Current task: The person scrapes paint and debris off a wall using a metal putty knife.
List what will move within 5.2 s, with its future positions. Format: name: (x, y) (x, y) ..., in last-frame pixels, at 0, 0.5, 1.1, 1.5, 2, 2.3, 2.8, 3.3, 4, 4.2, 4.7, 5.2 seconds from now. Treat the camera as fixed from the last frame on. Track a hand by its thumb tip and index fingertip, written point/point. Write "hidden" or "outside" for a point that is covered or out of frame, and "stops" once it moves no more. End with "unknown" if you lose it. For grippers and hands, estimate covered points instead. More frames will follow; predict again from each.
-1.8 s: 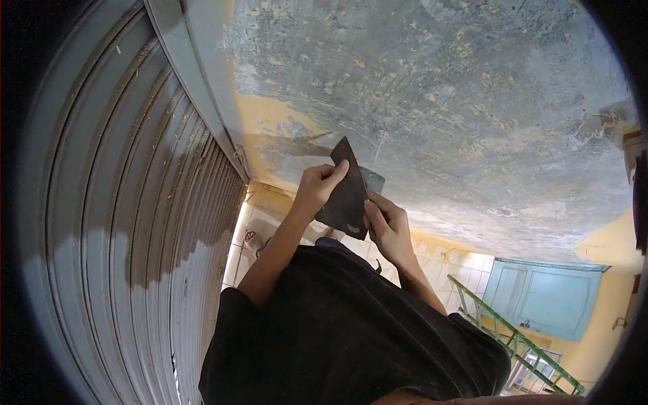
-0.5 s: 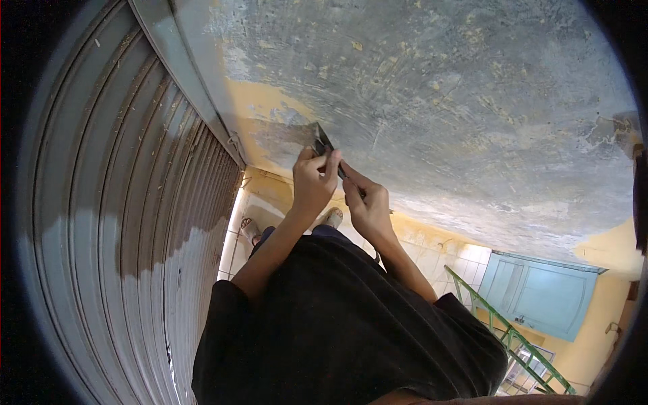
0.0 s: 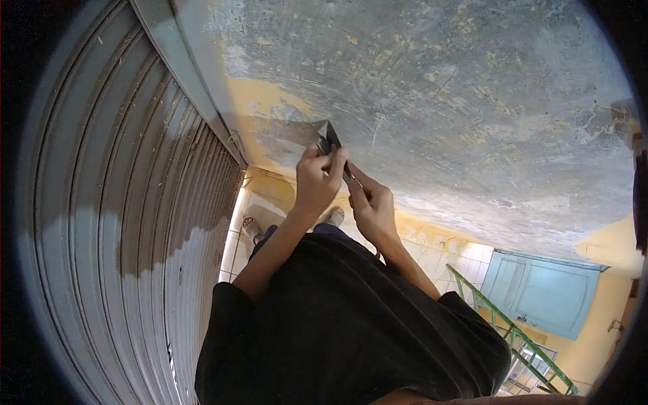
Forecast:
metal putty knife: (346, 170) (338, 166) (333, 164) (337, 165) (333, 164) (327, 162) (330, 159) (339, 163) (332, 161) (334, 160) (331, 161) (340, 162)
dark folded sandpaper sheet: (324, 148) (316, 144) (312, 143) (316, 145) (311, 144) (306, 142) (308, 140) (316, 143) (309, 142) (312, 140) (308, 140) (316, 140)
left hand: (343, 151)/(339, 160) (331, 149)/(329, 169) (327, 150)/(324, 169) (325, 150)/(321, 171) (328, 151)/(323, 167) (324, 151)/(319, 167) (322, 145)/(318, 163) (331, 150)/(327, 167) (327, 149)/(325, 164) stops
right hand: (352, 181)/(350, 163) (346, 179)/(343, 162) (343, 177)/(340, 161) (344, 177)/(340, 159) (343, 177)/(339, 161) (339, 174)/(335, 156) (338, 172)/(334, 154) (348, 176)/(344, 159) (342, 173)/(339, 154) (342, 174)/(337, 158) (338, 171)/(334, 153) (345, 172)/(339, 156)

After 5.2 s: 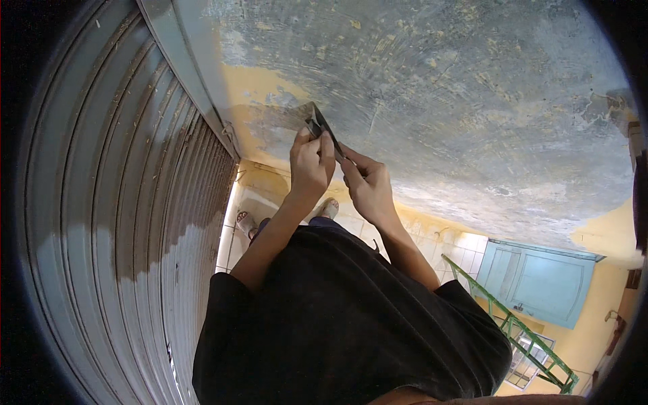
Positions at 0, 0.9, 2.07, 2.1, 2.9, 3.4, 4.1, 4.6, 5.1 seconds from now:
metal putty knife: (338, 150) (360, 181) (356, 177) (355, 177) (359, 184) (356, 183) (353, 184) (358, 182) (353, 183)
dark folded sandpaper sheet: (314, 129) (268, 124) (287, 102) (285, 103) (301, 103) (311, 104) (294, 105) (318, 100) (306, 106)
left hand: (326, 134)/(324, 149) (276, 127)/(265, 125) (308, 104)/(287, 99) (310, 105)/(289, 100) (319, 108)/(301, 100) (328, 110)/(314, 103) (316, 107)/(301, 102) (326, 105)/(314, 100) (326, 109)/(309, 103)
right hand: (343, 160)/(337, 144) (372, 185)/(360, 179) (364, 181)/(358, 182) stops

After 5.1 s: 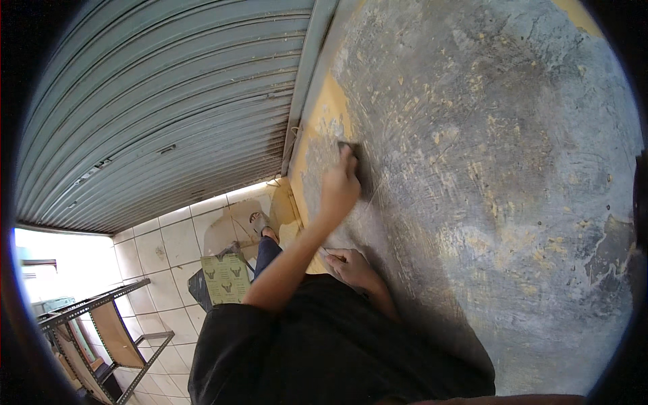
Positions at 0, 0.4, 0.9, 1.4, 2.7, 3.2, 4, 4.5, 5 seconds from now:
dark folded sandpaper sheet: (348, 151) (343, 141) (362, 154) (345, 139) (365, 146) (352, 110) (352, 101) (355, 125) (362, 152)
left hand: (357, 165)/(354, 154) (353, 153)/(352, 151) (367, 163)/(364, 157) (356, 153)/(352, 145) (366, 164)/(362, 137) (362, 136)/(355, 116) (364, 129)/(354, 109) (361, 145)/(354, 124) (367, 157)/(360, 139)

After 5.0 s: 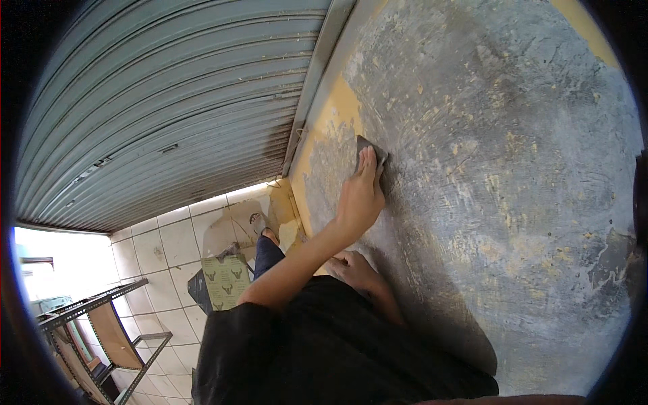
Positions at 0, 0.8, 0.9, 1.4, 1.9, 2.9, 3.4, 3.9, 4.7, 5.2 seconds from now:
metal putty knife: (323, 255) (319, 256) (317, 254) (317, 245) (337, 204) (343, 193) (339, 194) (343, 192) (339, 192) (338, 180)
dark folded sandpaper sheet: (370, 154) (366, 149) (366, 136) (329, 149) (296, 187) (325, 195) (322, 199) (326, 196) (320, 200) (320, 190)
left hand: (375, 159)/(368, 140) (368, 163)/(361, 137) (369, 155)/(363, 129) (328, 166)/(334, 151) (300, 173)/(307, 174) (358, 175)/(345, 185) (352, 173)/(341, 182) (356, 175)/(344, 185) (353, 172)/(341, 183) (354, 167)/(345, 179)
right hand: (328, 260)/(327, 252) (324, 262)/(322, 257) (321, 262)/(319, 257) (323, 255)/(323, 252) (337, 217)/(344, 207) (334, 206)/(345, 200) (329, 203)/(342, 194) (333, 205)/(346, 197) (326, 200)/(339, 193) (327, 196)/(342, 191)

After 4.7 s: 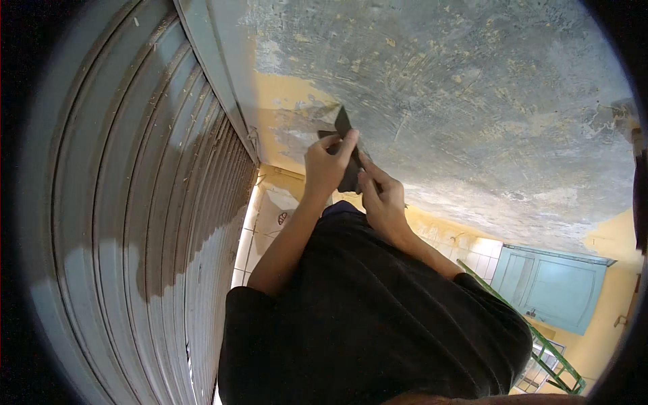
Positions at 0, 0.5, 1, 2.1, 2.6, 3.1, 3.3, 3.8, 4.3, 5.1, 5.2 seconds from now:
metal putty knife: (356, 155) (345, 147) (355, 151) (345, 148) (340, 143) (348, 146) (337, 139) (351, 147) (346, 144) (337, 141) (350, 145)
dark folded sandpaper sheet: (348, 173) (340, 167) (347, 169) (339, 168) (336, 162) (342, 169) (332, 159) (344, 170) (340, 163) (333, 164) (346, 168)
left hand: (351, 132)/(342, 143) (348, 128)/(342, 138) (348, 127)/(342, 139) (342, 126)/(337, 138) (340, 122)/(336, 134) (342, 123)/(335, 135) (337, 118)/(332, 132) (346, 123)/(338, 134) (343, 120)/(337, 132) (337, 117)/(333, 131) (344, 122)/(336, 133)
right hand: (361, 173)/(358, 156) (357, 169)/(356, 151) (359, 168)/(356, 151) (351, 167)/(349, 149) (352, 160)/(348, 144) (352, 166)/(349, 148) (348, 159)/(345, 141) (355, 166)/(352, 148) (352, 162)/(350, 144) (348, 159)/(345, 141) (354, 163)/(351, 144)

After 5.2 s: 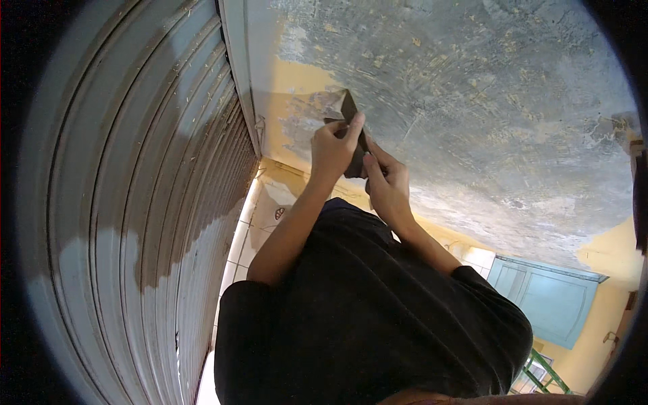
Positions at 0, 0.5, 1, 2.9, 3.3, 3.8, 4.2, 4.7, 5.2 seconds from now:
metal putty knife: (362, 140) (358, 137) (349, 133) (347, 134) (361, 147) (355, 142) (356, 146) (367, 150) (359, 147)
dark folded sandpaper sheet: (355, 162) (350, 157) (343, 156) (339, 157) (352, 168) (346, 162) (347, 169) (359, 172) (351, 167)
left hand: (359, 117)/(348, 127) (357, 111)/(347, 124) (350, 110)/(343, 125) (345, 111)/(339, 123) (357, 122)/(349, 132) (357, 120)/(350, 133) (360, 126)/(352, 136) stops
right hand: (365, 157)/(363, 139) (364, 155)/(362, 141) (359, 153)/(357, 137) (350, 152)/(349, 134) (363, 162)/(362, 146) (363, 162)/(362, 145) (364, 165)/(364, 147) (370, 163)/(370, 145) (368, 161)/(367, 143)

